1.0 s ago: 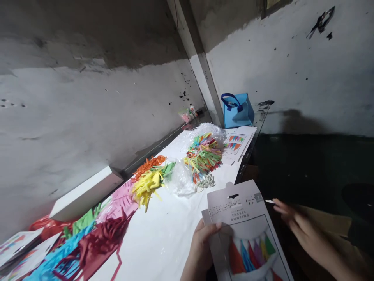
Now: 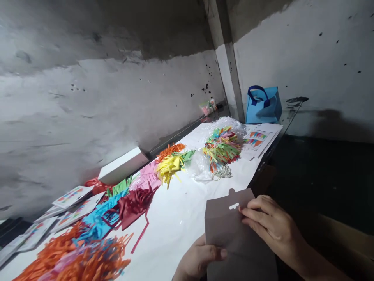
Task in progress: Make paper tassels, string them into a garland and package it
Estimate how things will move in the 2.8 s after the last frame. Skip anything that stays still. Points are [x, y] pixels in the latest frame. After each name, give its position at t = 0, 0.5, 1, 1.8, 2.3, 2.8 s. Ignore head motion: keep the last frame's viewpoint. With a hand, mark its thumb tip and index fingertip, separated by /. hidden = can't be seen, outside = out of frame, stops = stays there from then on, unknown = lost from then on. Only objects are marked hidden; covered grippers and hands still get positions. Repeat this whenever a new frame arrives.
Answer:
white tassel bunting package: [238, 242] [244, 241] [224, 247] outside outside [199, 279]
left hand: [224, 257]/[232, 239] [225, 241]/[231, 232] [209, 252]/[211, 238] unknown
right hand: [246, 214]/[240, 214] [261, 215]/[258, 218] [275, 235]/[263, 220] outside unknown

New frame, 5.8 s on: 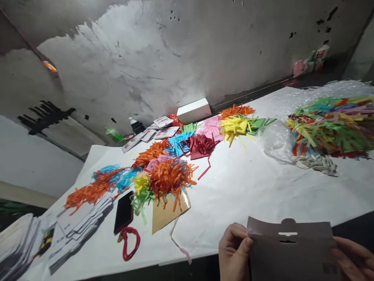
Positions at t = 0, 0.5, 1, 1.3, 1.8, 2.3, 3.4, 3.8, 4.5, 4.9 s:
white tassel bunting package: [291, 256] [296, 256] [295, 264] [293, 255] [282, 256] [273, 249] [283, 257] [281, 260] [285, 266] [282, 260]
left hand: [250, 239]/[245, 240] [249, 237]/[252, 243] [248, 235]/[255, 235] [250, 225]/[254, 224] [241, 221]/[244, 227] [236, 221]/[238, 223] [242, 226]/[248, 220] [239, 231]/[252, 234] [262, 232]/[263, 213] [263, 227]/[261, 208]

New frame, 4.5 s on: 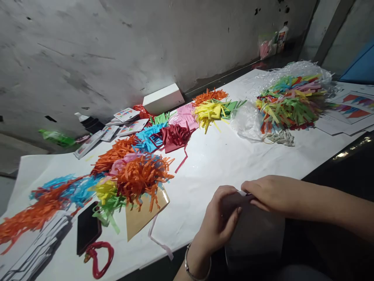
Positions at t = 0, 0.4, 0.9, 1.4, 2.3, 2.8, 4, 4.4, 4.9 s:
white tassel bunting package: [255, 234] [252, 230] [251, 229] [250, 228] [253, 229] [254, 227] [229, 191] [208, 187] [195, 185]
left hand: [235, 210]/[235, 193] [237, 205]/[234, 188] [237, 203]/[234, 185] [242, 202]/[238, 186] [242, 198]/[240, 189] [239, 197]/[236, 185] [149, 231]/[156, 219] [140, 232]/[148, 224] [112, 258]/[121, 244]
right hand: [254, 200]/[247, 199] [255, 199]/[248, 196] [253, 191]/[250, 194] [255, 194]/[250, 194] [260, 195]/[261, 197] [257, 200]/[266, 201] [223, 145]/[223, 149] [195, 174]/[192, 173] [167, 202]/[172, 209]

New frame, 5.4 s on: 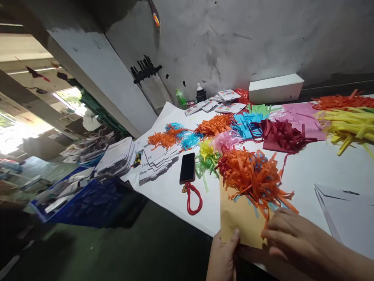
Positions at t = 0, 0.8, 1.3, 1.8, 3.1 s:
white tassel bunting package: [349, 222] [349, 222] [349, 222] outside outside
brown sticker backing sheet: [245, 219] [240, 210] [246, 212] [252, 210] [259, 195]
left hand: [240, 227]/[242, 220] [235, 225]/[243, 233] [236, 222]/[245, 226] [324, 229]/[324, 216] [372, 245]/[367, 221]

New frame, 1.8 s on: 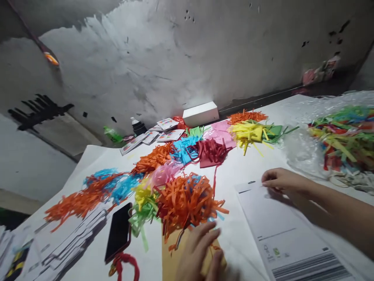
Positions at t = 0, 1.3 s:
white tassel bunting package: [283, 234] [276, 221]
brown sticker backing sheet: [181, 258] [192, 231]
left hand: [231, 239]/[232, 225] [269, 224]/[265, 205]
right hand: [259, 182]/[264, 186] [255, 185]/[252, 176]

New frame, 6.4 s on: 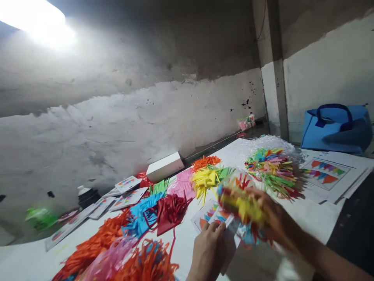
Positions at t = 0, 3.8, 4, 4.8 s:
white tassel bunting package: [215, 226] outside outside outside
multicolored paper tassel bundle: [244, 207] hidden outside hidden
right hand: [255, 205]/[244, 198] outside outside outside

